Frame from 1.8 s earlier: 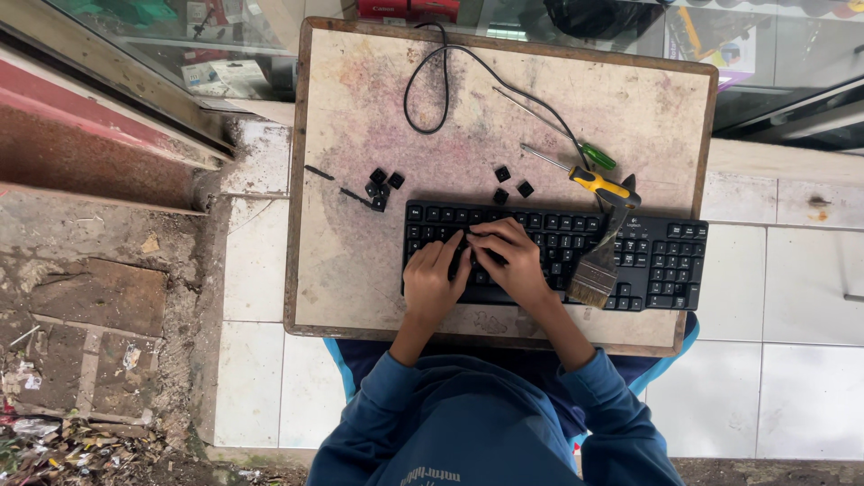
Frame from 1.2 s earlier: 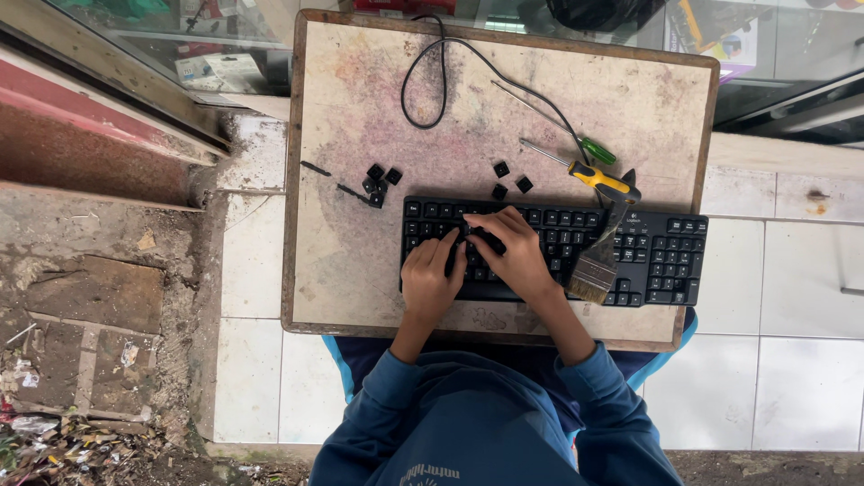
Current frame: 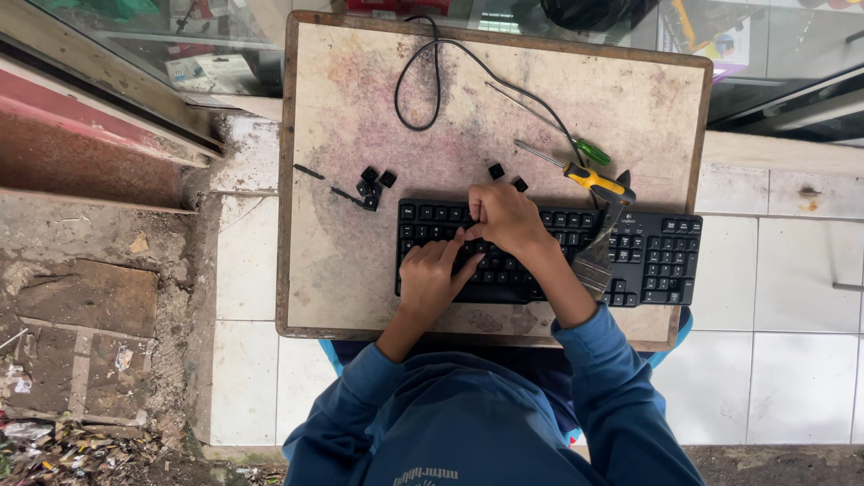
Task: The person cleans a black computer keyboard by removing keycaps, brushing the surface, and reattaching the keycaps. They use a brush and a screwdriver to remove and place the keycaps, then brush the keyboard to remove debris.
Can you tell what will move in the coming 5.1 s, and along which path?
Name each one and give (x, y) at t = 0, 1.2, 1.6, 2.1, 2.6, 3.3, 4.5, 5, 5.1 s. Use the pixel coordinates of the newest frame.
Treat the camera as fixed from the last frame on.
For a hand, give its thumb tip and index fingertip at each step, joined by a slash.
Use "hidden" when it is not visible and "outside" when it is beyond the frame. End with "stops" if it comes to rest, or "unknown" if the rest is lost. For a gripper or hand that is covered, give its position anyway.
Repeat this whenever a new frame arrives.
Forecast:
black keycap: (463, 235) (438, 237) (435, 237) (434, 239) (437, 236) (444, 232) hidden hidden hidden
black keycap: (495, 171) (495, 171) (495, 171) (495, 171) (495, 171) (495, 171) (494, 170) (472, 262) (474, 269)
left hand: (479, 256)/(462, 239) (427, 242)/(434, 218) (433, 240)/(430, 243) (435, 241)/(423, 248) (420, 238)/(416, 236) (434, 240)/(439, 229) (442, 242)/(443, 235) (450, 260)/(470, 246) (471, 271)/(487, 250)
right hand: (465, 237)/(476, 220) (439, 245)/(441, 229) (441, 243)/(437, 229) (439, 244)/(435, 236) (453, 240)/(447, 228) (452, 239)/(454, 226) (495, 181)/(500, 152) (478, 266)/(483, 227) (483, 273)/(482, 240)

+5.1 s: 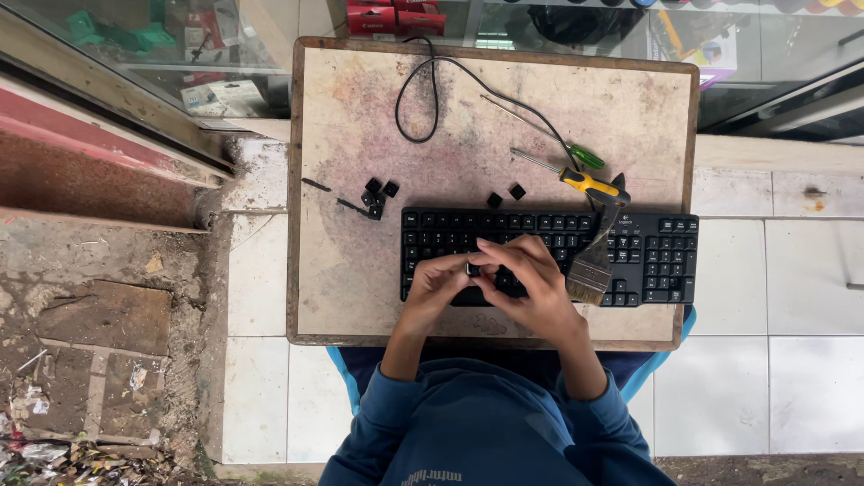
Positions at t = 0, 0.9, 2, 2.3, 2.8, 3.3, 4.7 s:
paintbrush with dark handle: (598, 248) (624, 261) (571, 305) (581, 233) (581, 241) stops
black keycap: (473, 269) (472, 261) (502, 291) (481, 274) (491, 282) (491, 276) (468, 265)
left hand: (471, 272)/(487, 252) (468, 266)/(479, 246) (508, 301)/(506, 286) (491, 286)/(480, 264) (495, 291)/(493, 276) (483, 276)/(493, 269) (460, 269)/(468, 262)
right hand: (482, 273)/(478, 240) (613, 253)/(629, 256) (542, 283)/(553, 282) (570, 239)/(590, 230) (491, 298)/(489, 282) (495, 286)/(496, 264) (494, 246)/(499, 218)

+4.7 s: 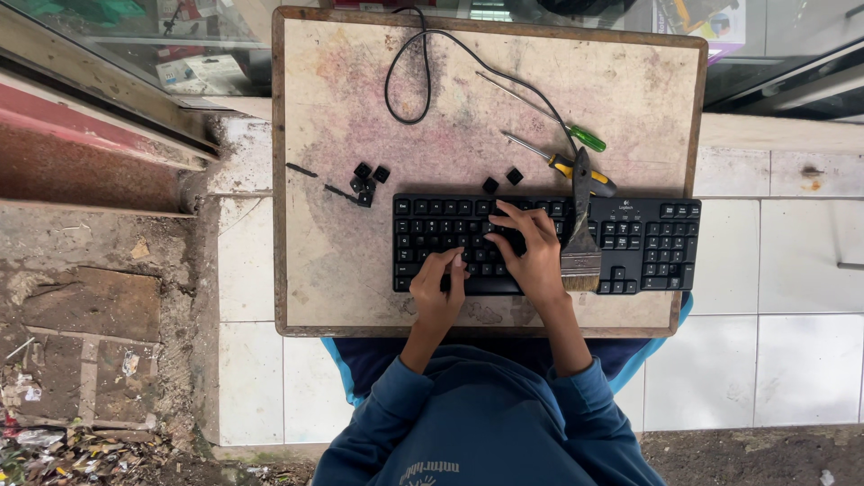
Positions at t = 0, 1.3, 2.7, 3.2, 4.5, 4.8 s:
paintbrush with dark handle: (581, 227) (581, 210) (572, 213) (581, 183) (598, 192) (598, 192)
left hand: (455, 257)/(463, 250) (456, 258)/(464, 251) (461, 258)/(470, 254) (462, 256)/(470, 254) (474, 258)/(481, 256) (472, 257)/(481, 255)
right hand: (490, 232)/(495, 203) (556, 217)/(576, 198) (574, 220)/(578, 206) (586, 187)/(587, 180) (471, 236)/(474, 225) (474, 231)/(472, 225)

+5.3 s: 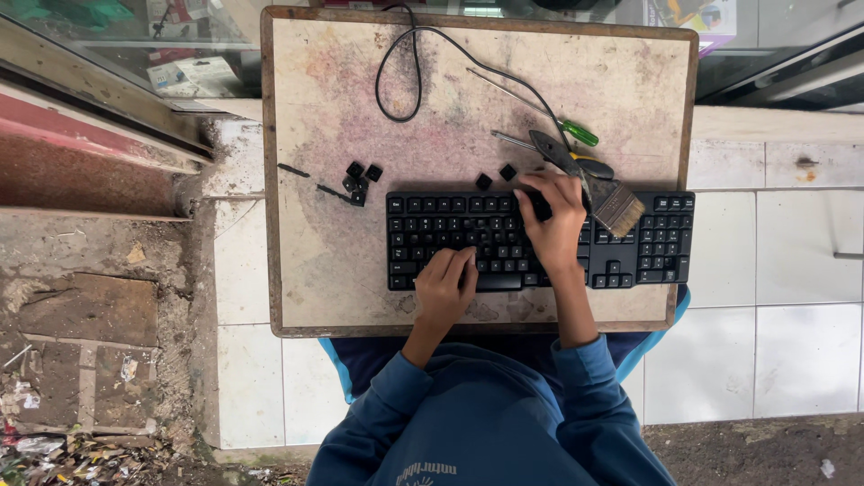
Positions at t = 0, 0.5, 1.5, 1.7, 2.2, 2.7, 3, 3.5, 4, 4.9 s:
paintbrush with dark handle: (591, 186) (591, 186) (591, 186) (587, 182) (594, 184) (552, 283) (553, 328) (549, 322) (576, 218) (578, 218)
black keycap: (483, 181) (480, 175) (475, 249) (428, 242) (393, 250) (468, 289) (474, 303) (474, 290) (458, 276) (463, 280)
left hand: (467, 255)/(476, 252) (467, 254)/(475, 252) (477, 258)/(472, 236) (431, 252)/(424, 229) (394, 259)/(391, 239) (473, 303)/(468, 290) (476, 311)/(471, 300) (475, 297)/(476, 289) (461, 284)/(458, 268) (458, 280)/(452, 258)
right hand: (520, 187)/(521, 177) (474, 170)/(467, 162) (485, 244)/(485, 234) (586, 209)/(599, 184) (588, 208)/(634, 177) (519, 294)/(539, 282) (511, 303)/(503, 303) (512, 307)/(540, 297) (576, 233)/(589, 220) (464, 288)/(465, 282)

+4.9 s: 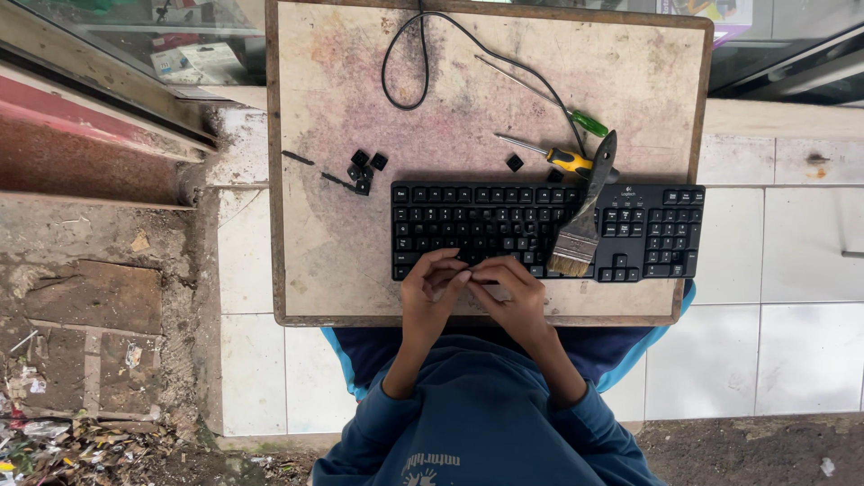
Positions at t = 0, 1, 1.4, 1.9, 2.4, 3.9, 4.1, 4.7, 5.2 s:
paintbrush with dark handle: (585, 212) (585, 212) (585, 212) (585, 212) (585, 212) (585, 212) (600, 183) (637, 126) (628, 134)
yellow and black screwdriver: (562, 159) (562, 159) (562, 159) (562, 159) (562, 159) (562, 159) (562, 159) (562, 159) (586, 155)
black keycap: (468, 271) (443, 230) (449, 224) (451, 224) (459, 221) (478, 218) hidden hidden hidden
left hand: (463, 272)/(457, 249) (439, 234)/(440, 220) (447, 234)/(448, 222) (448, 231)/(450, 221) (454, 234)/(458, 219) (499, 236)/(477, 217) (495, 235)/(475, 214) (482, 226)/(479, 213) (481, 224)/(479, 211)
right hand: (469, 280)/(470, 274) (475, 217)/(472, 206) (474, 214)/(477, 208) (474, 214)/(474, 203) (476, 214)/(473, 203) (487, 218)/(497, 206) (533, 208)/(549, 200) (639, 164)/(648, 133) (567, 168)/(582, 150)

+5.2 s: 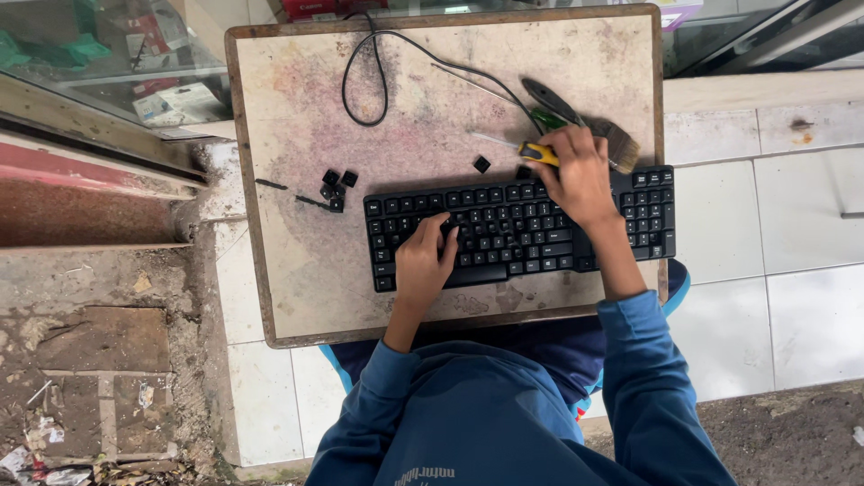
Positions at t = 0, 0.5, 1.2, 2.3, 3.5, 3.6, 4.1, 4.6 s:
yellow and black screwdriver: (539, 153) (548, 277) (541, 277) (574, 268) (553, 264) (549, 266) (512, 279) (508, 279)
black keycap: hidden hidden (517, 213) (509, 243) (410, 152) stops
left hand: (453, 230)/(450, 217) (461, 233)/(460, 221) (513, 220)/(520, 206) (509, 248)/(514, 242) (483, 174)/(490, 160) (481, 168)/(487, 161) (468, 193)/(473, 183) (471, 222)/(475, 211)
right hand: (531, 166)/(543, 147) (542, 301)/(556, 271) (535, 286)/(543, 260) (574, 281)/(576, 262) (551, 278)/(556, 257) (548, 278)/(553, 258) (508, 293)/(510, 265) (508, 295)/(509, 271)

